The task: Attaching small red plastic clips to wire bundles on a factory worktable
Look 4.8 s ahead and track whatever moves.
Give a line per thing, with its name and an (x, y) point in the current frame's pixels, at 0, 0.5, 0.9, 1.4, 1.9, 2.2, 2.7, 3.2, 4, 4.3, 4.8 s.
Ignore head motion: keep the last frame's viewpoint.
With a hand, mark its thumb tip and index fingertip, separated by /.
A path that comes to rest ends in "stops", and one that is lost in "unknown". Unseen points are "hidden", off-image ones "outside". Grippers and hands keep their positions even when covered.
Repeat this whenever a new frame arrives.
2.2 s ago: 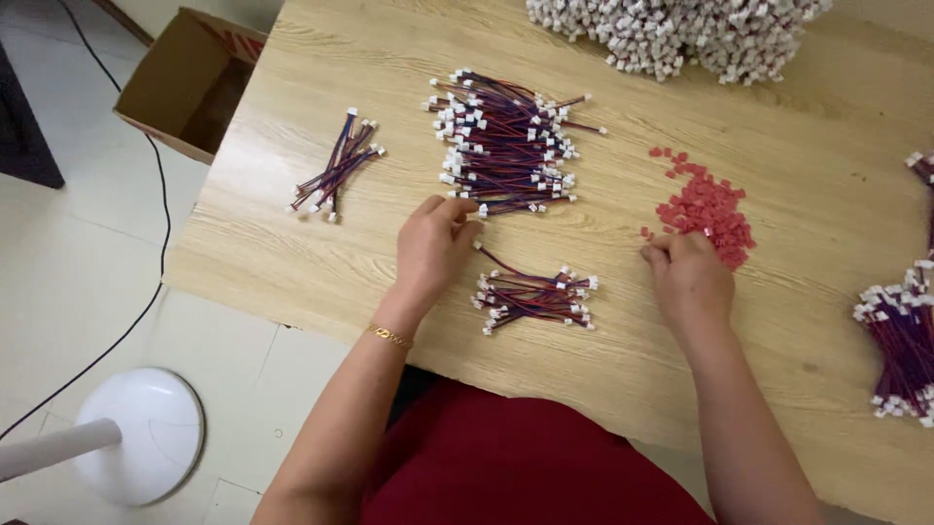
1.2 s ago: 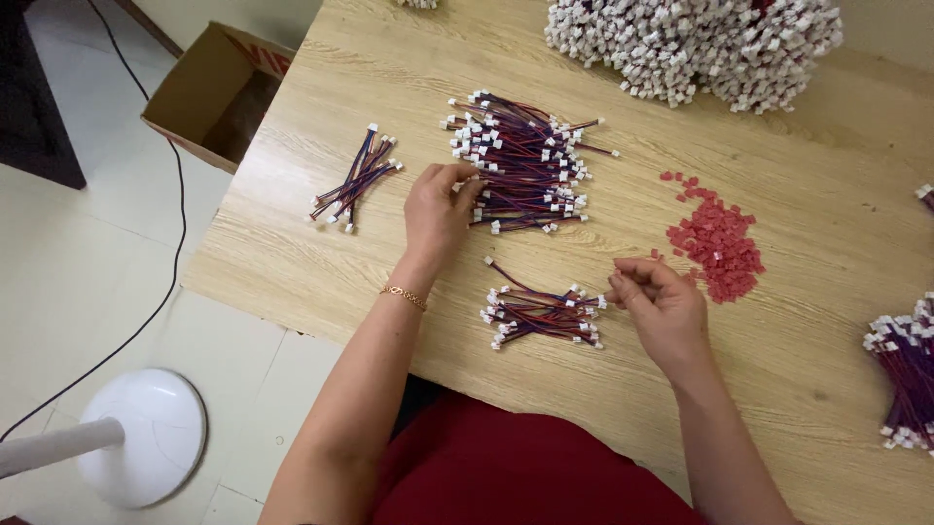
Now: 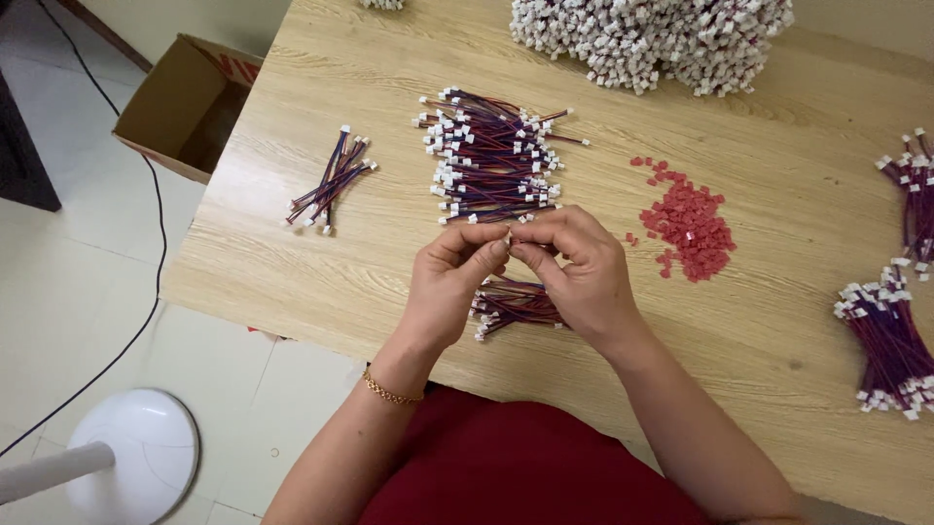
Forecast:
purple and red wire with white connectors: (511, 239) (502, 250) (513, 282) (522, 277) hidden hidden hidden hidden hidden hidden hidden
purple and red wire with white connectors: hidden hidden hidden hidden hidden (499, 176) (496, 176) (523, 218) (513, 241) (515, 268) (512, 272)
small red plastic clip: hidden hidden hidden hidden hidden (613, 233) (588, 231) (544, 226) (514, 235) hidden hidden
left hand: (502, 242)/(503, 228) (499, 250)/(490, 235) (504, 283)/(497, 265) (480, 266)/(486, 255) (447, 189)/(445, 170) (459, 183)/(454, 169) (443, 181)/(444, 169) (495, 230)/(496, 212) (504, 239)/(497, 220) (511, 265)/(505, 243) (477, 240)/(475, 224)
right hand: (512, 244)/(510, 228) (505, 252)/(502, 233) (506, 289)/(505, 275) (625, 238)/(640, 230) (632, 226)/(642, 230) (611, 241)/(619, 233) (590, 235)/(592, 227) (542, 235)/(545, 218) (516, 240)/(513, 225) (516, 269)/(514, 257) (555, 261)/(553, 250)

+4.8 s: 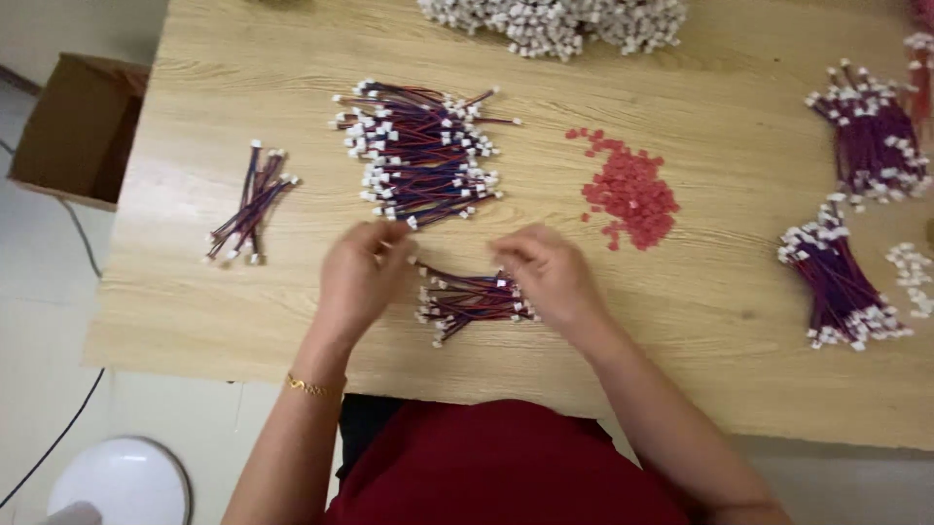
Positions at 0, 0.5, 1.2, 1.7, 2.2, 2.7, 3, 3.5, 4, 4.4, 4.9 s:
purple and red wire with white connectors: hidden (429, 206) (485, 213) (450, 245) (454, 260) (449, 285) (451, 277) hidden hidden hidden hidden
purple and red wire with white connectors: hidden hidden hidden hidden hidden hidden hidden hidden (420, 208) (433, 221) (437, 234)
left hand: (416, 251)/(411, 235) (390, 210)/(383, 200) (424, 235)/(425, 217) (444, 247)/(434, 220) (451, 259)/(444, 227) (449, 289)/(448, 262) (382, 228)/(383, 215) (376, 190)/(373, 180) (379, 198)/(369, 195) (383, 235)/(374, 225) (404, 245)/(396, 230)
right hand: (499, 262)/(496, 251) (581, 217)/(589, 218) (452, 258)/(445, 240) (448, 250)/(448, 239) (452, 265)/(448, 252) (447, 292)/(447, 280) (456, 273)/(449, 265) (618, 244)/(613, 232) (595, 220)/(600, 211) (589, 215)/(595, 212) (602, 217)/(608, 212)

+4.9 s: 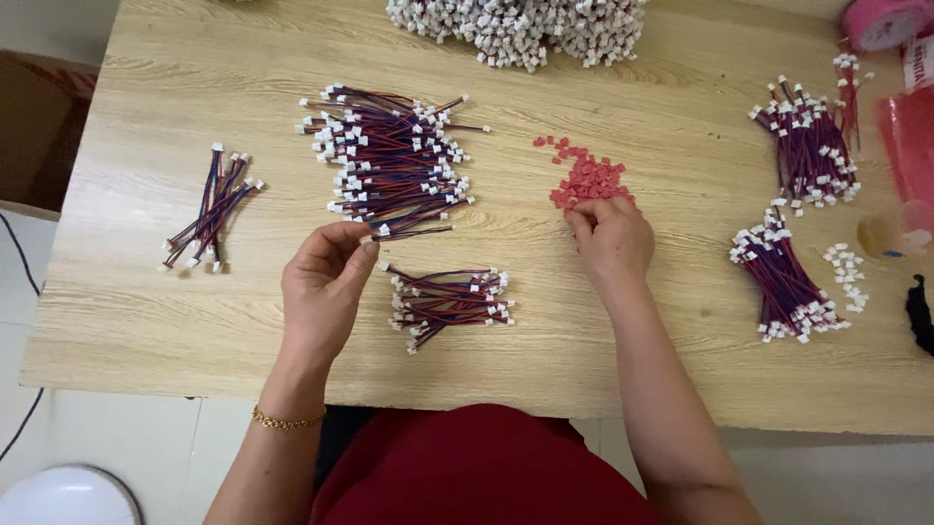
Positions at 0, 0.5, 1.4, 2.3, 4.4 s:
purple and red wire with white connectors: (410, 233) (420, 233) (461, 220) (439, 289) hidden
small red plastic clip: hidden hidden (422, 248) (438, 292) hidden
left hand: (377, 245)/(368, 229) (379, 243)/(376, 231) (398, 245)/(396, 229) (431, 291)/(415, 258) (291, 493)/(280, 524)
right hand: (571, 216)/(577, 211) (569, 206)/(575, 201) (429, 255)/(422, 238) (446, 303)/(434, 288) unknown

